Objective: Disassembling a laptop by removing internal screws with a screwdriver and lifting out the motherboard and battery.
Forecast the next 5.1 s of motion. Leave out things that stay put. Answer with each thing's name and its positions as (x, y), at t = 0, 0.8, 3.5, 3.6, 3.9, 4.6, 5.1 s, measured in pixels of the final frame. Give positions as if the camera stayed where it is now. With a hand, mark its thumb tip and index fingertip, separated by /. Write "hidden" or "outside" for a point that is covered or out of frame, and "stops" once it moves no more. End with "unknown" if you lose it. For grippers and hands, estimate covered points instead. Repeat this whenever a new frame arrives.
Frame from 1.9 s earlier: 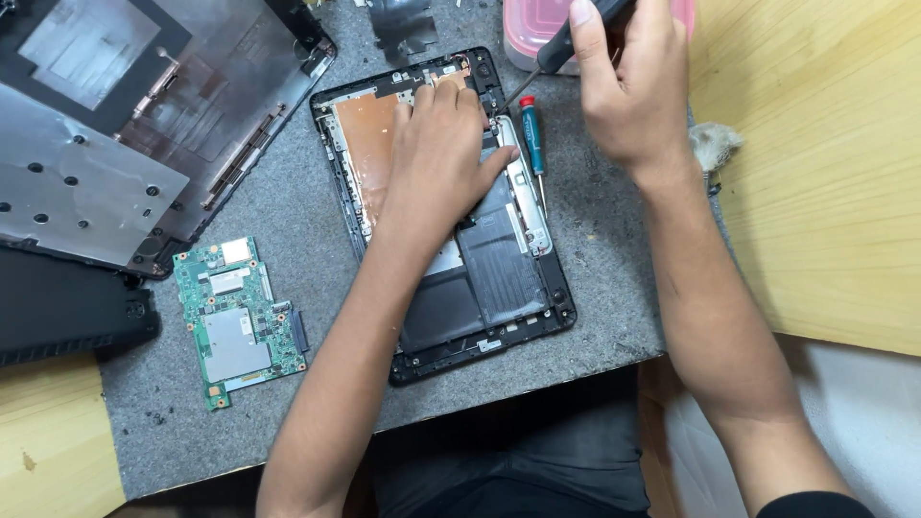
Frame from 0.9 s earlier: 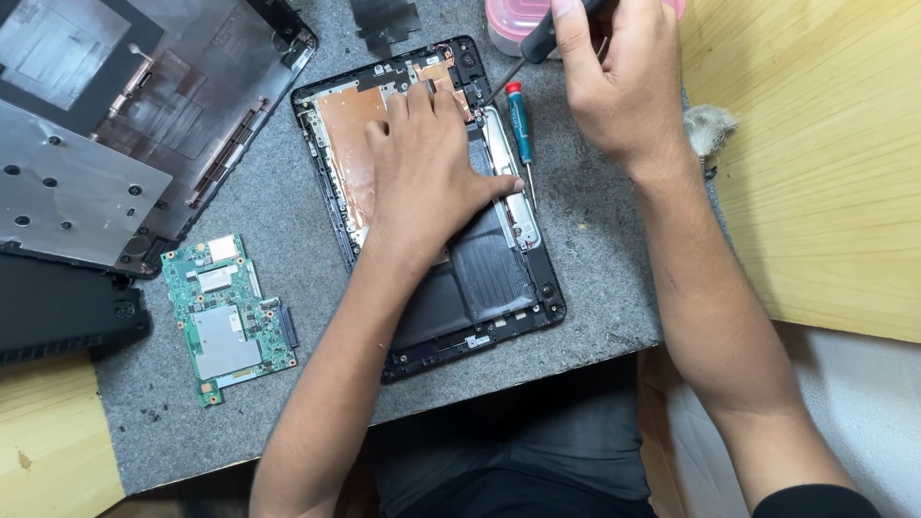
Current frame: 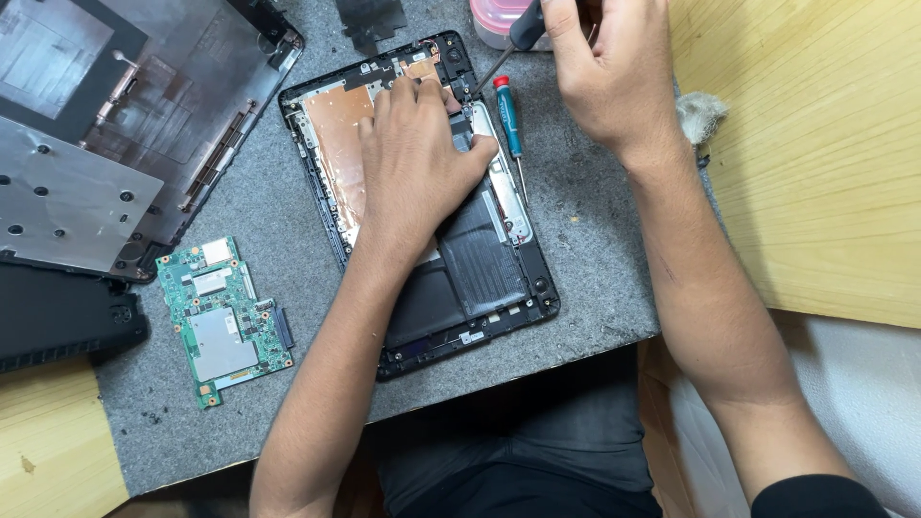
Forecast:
large screwdriver with dark gray handle: (524, 33) (519, 40) hidden hidden (469, 297) (353, 271) (348, 265)
left hand: (483, 137)/(447, 110) (481, 114)/(457, 108) (381, 142)/(398, 138) (320, 322)/(339, 308) (389, 387)/(361, 370) (372, 371)/(328, 345) (372, 371)/(327, 347)
right hand: outside/(580, 29) (553, 1)/(595, 46) unknown

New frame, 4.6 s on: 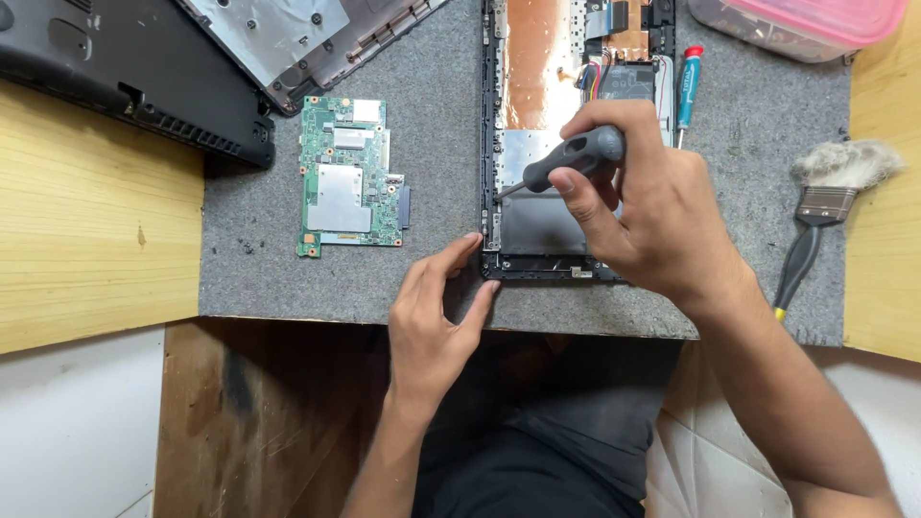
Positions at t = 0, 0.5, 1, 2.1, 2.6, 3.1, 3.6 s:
large screwdriver with dark gray handle: (558, 164) (557, 157) (553, 162) hidden (514, 167) hidden hidden
left hand: (493, 281)/(470, 238) (493, 281)/(468, 240) (494, 281)/(467, 236) (522, 181)/(510, 174) (536, 181)/(531, 156) (475, 194)/(443, 205) (489, 192)/(471, 198)
right hand: (560, 176)/(585, 135) (559, 161)/(579, 125) (552, 166)/(575, 128) (490, 118)/(523, 112) (489, 108)/(530, 109) (448, 135)/(470, 123) (480, 132)/(489, 120)

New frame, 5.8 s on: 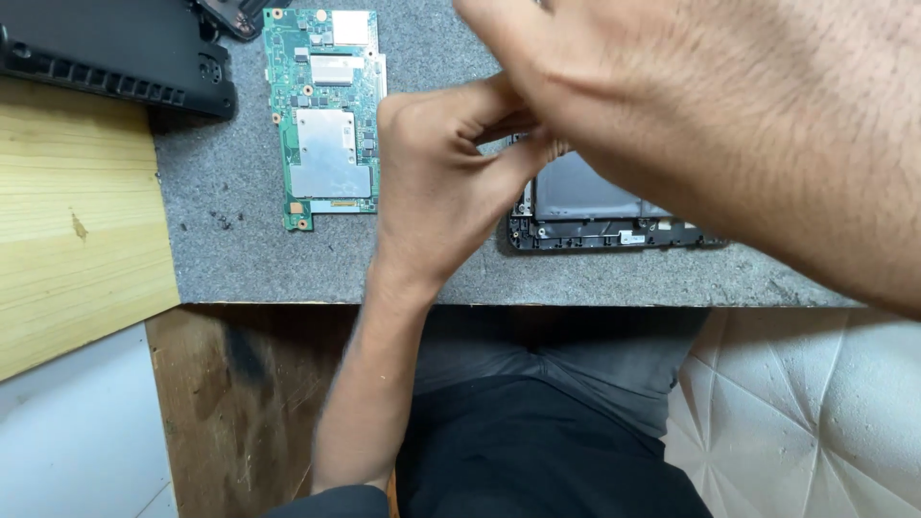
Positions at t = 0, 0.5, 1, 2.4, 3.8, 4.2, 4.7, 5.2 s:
large screwdriver with dark gray handle: hidden hidden outside (420, 124) stops
black L-shaped laptop battery: (590, 194) (590, 194) (590, 194) (590, 194) (701, 129) (701, 129) (698, 143) (709, 139)
left hand: (558, 127)/(535, 147) (519, 145)/(501, 161) (474, 9)/outside (584, 261)/(502, 136) (575, 260)/(510, 136) stops

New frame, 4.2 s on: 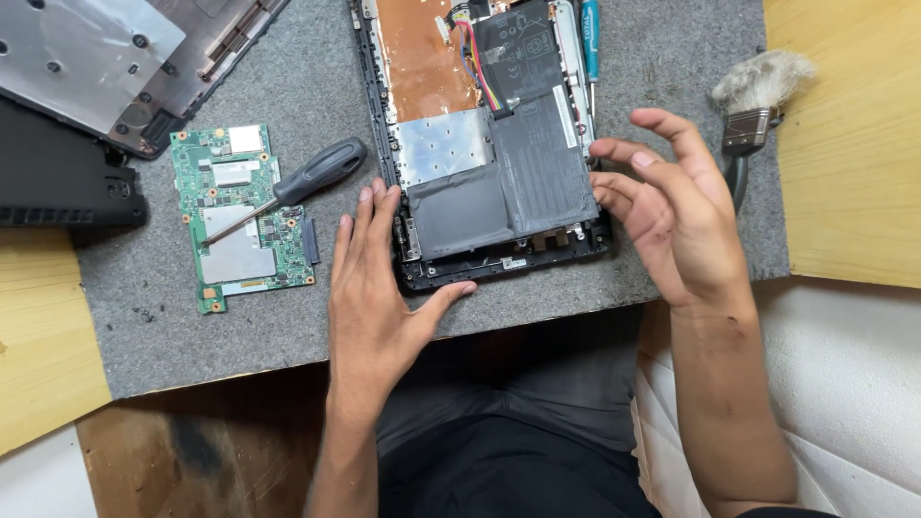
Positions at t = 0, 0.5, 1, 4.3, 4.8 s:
right hand: (633, 161)/(641, 117) (570, 214)/(589, 146) (564, 212)/(604, 133) (594, 180)/(597, 153) (587, 180)/(590, 150)

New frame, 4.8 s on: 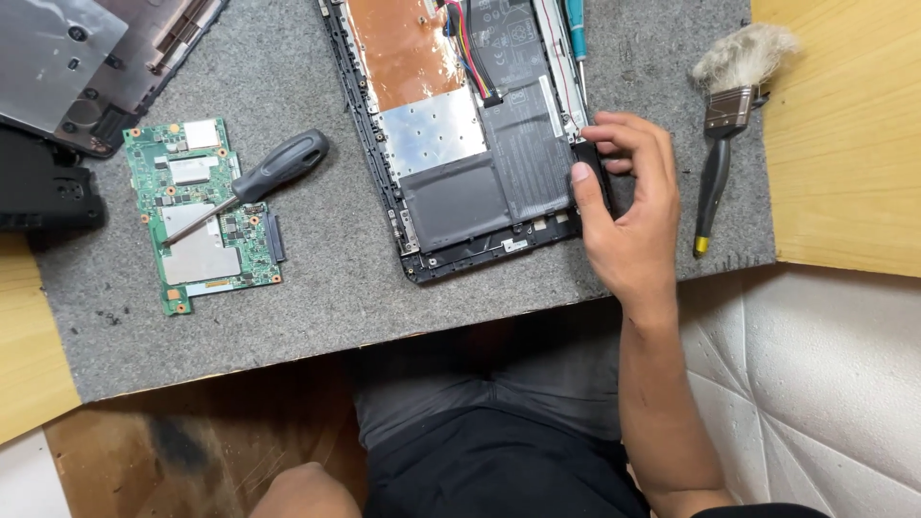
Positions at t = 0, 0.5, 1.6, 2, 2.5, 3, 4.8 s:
small teal screwdriver with red cap: (578, 42) (578, 42) (526, 110) (442, 114) (435, 136) (404, 146) hidden
right hand: (583, 164)/(586, 133) (610, 88)/(619, 59) outside/(587, 67) (477, 41)/(473, 111) (446, 48)/(442, 122) (383, 71)/(348, 117) (177, 30)/(275, 23)

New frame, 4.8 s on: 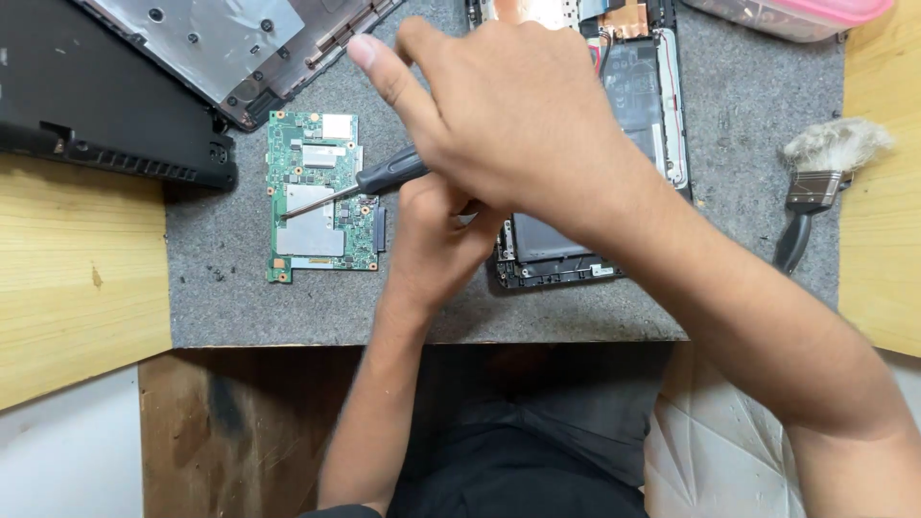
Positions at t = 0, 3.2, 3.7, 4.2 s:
left hand: (503, 192)/(471, 223) (469, 289)/(553, 150) (450, 257)/(529, 146) (449, 262)/(536, 162)
right hand: (360, 49)/(425, 53) (455, 70)/(464, 65) unknown

